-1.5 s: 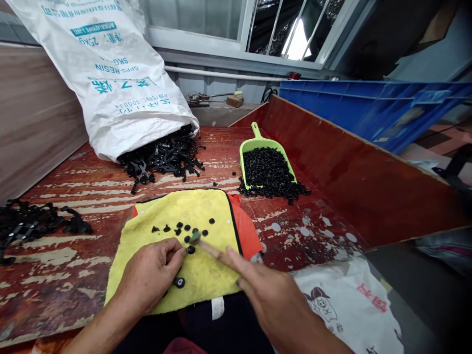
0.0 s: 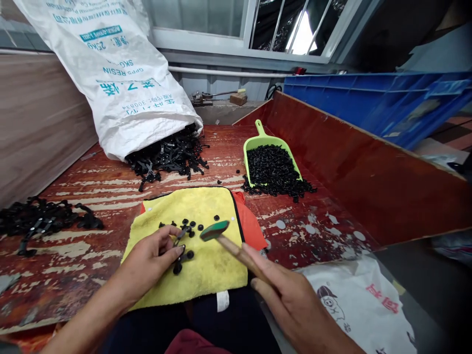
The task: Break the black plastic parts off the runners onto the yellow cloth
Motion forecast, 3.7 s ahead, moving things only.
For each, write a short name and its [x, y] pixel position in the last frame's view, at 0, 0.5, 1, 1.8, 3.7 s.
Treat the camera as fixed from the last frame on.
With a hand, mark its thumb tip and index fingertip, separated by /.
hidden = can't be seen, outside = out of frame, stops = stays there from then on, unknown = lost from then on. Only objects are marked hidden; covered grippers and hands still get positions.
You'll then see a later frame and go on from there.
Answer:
wooden-handled hammer with green head: [252, 265] [235, 277] [218, 269] [221, 272] [298, 245]
black cross-shaped plastic runner: [179, 250] [162, 251] [159, 253] [161, 254] hidden
left hand: [184, 246]/[183, 238] [165, 251]/[162, 237] [165, 250]/[161, 241] [162, 251]/[158, 246] [153, 177]/[151, 174]
right hand: [258, 280]/[240, 247] [248, 287]/[227, 257] [230, 281]/[210, 251] [235, 287]/[213, 257] [246, 240]/[238, 230]

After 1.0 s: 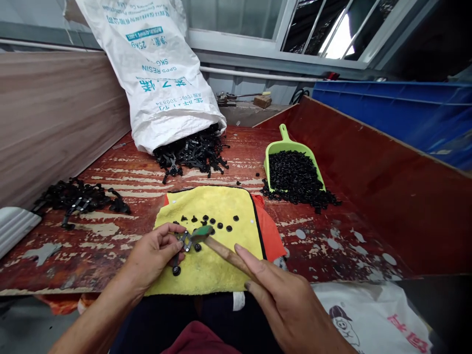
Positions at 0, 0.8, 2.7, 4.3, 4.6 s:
wooden-handled hammer with green head: [247, 268] [249, 272] [330, 257] stops
black cross-shaped plastic runner: hidden hidden [170, 169] hidden [176, 269]
left hand: [190, 241]/[184, 232] [187, 243]/[182, 237] [177, 170]/[174, 167] unknown
right hand: [253, 282]/[235, 249] [257, 289]/[239, 255] [265, 244]/[257, 233] [219, 217]/[212, 218] [194, 226]/[198, 226]

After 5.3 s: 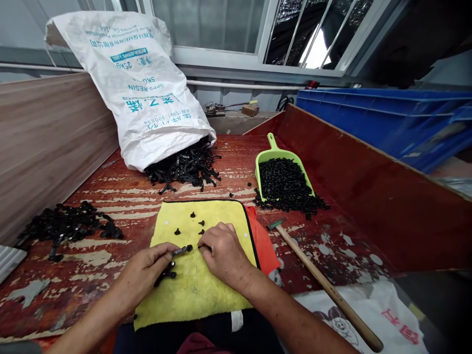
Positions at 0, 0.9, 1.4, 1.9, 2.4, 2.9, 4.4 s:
wooden-handled hammer with green head: [319, 275] [319, 275] [319, 275] [315, 267] [239, 272] [228, 267] [296, 258]
black cross-shaped plastic runner: [170, 267] [170, 274] [170, 274] [169, 279] [169, 280] [168, 282] [195, 241]
left hand: [175, 256]/[182, 256] [187, 245]/[178, 262] [185, 246]/[177, 262] [181, 249]/[173, 259] [182, 249]/[179, 261] [183, 248]/[178, 263] [207, 240]/[199, 242]
right hand: [205, 247]/[201, 248] [190, 251]/[190, 249] [202, 246]/[200, 240] [311, 266]/[316, 272] [241, 278]/[223, 250] [235, 272]/[221, 245] [291, 256]/[283, 236]

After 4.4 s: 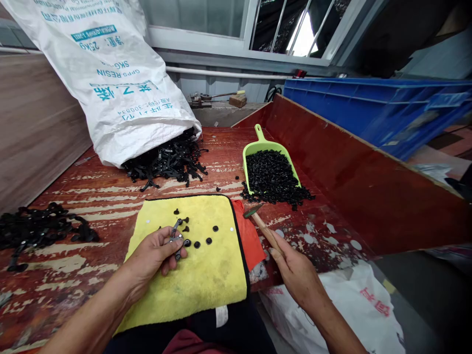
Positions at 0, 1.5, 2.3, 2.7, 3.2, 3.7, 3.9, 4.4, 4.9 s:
wooden-handled hammer with green head: [279, 250] [230, 258] [248, 256] [249, 257] [237, 262] [249, 260] [252, 266] stops
black cross-shaped plastic runner: [176, 239] [176, 239] [158, 242] [151, 246] [175, 249] [175, 243] [173, 242] [176, 245] [176, 246]
left hand: [189, 237]/[181, 240] [188, 238]/[180, 242] [162, 243]/[161, 232] [151, 239]/[165, 239] [178, 243]/[173, 246] [186, 242]/[179, 250] [190, 241]/[180, 248] [192, 239]/[178, 254] [193, 242]/[180, 254]
right hand: [276, 248]/[269, 227] [234, 266]/[218, 240] [249, 258]/[239, 233] [249, 260]/[238, 235] [225, 263]/[217, 248] [240, 264]/[231, 254] [245, 270]/[234, 260] [247, 269]/[236, 262] [248, 268]/[233, 246]

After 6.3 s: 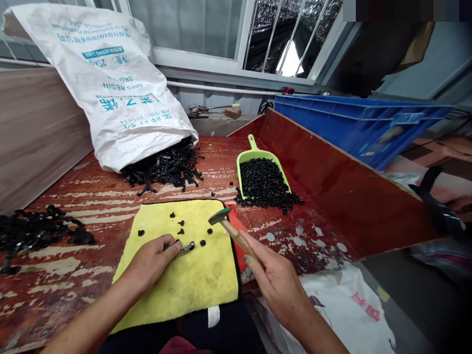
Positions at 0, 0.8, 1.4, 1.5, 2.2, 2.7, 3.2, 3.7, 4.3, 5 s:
wooden-handled hammer with green head: [251, 253] [263, 247] [274, 259] [274, 259] [274, 259] [274, 259] [274, 259] [269, 251] [209, 274] [207, 278]
black cross-shaped plastic runner: [176, 251] [150, 250] [146, 246] [138, 256] [154, 267] stops
small round black plastic cap: [192, 246] [192, 246] [192, 246] [173, 259] stops
left hand: [183, 241]/[169, 256] [158, 250]/[155, 238] [152, 250]/[154, 252] [150, 252]/[150, 255] [169, 252]/[161, 270] [170, 258]/[156, 275] [170, 258]/[160, 275] [163, 261]/[156, 270] stops
right hand: [251, 256]/[241, 232] [262, 248]/[254, 234] [197, 260]/[193, 262] [179, 262]/[178, 261] [174, 261]/[174, 260] [175, 261]/[175, 262] [205, 251]/[200, 243] [266, 252]/[263, 249] [215, 281]/[198, 253] [212, 283]/[196, 254]

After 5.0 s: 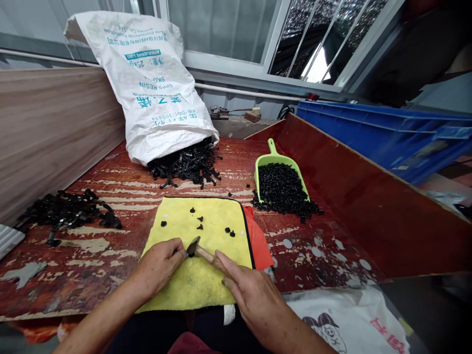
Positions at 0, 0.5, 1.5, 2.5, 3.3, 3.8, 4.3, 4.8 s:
wooden-handled hammer with green head: [230, 274] [287, 256] [309, 270] stops
black cross-shaped plastic runner: [177, 254] [176, 251] [145, 282] [160, 282] [146, 277] [139, 273] [171, 269] [168, 262]
small round black plastic cap: [192, 252] [192, 252] [192, 252] [231, 246] [232, 248] hidden hidden hidden
left hand: [186, 249]/[179, 260] [188, 247]/[179, 258] [156, 266]/[157, 267] [179, 279]/[166, 282] unknown
right hand: [232, 280]/[218, 249] [284, 256]/[277, 238] [222, 259]/[216, 261] [237, 246]/[228, 249] [229, 233]/[232, 235] [213, 255]/[205, 256] [189, 268]/[189, 268] [188, 268]/[191, 265]

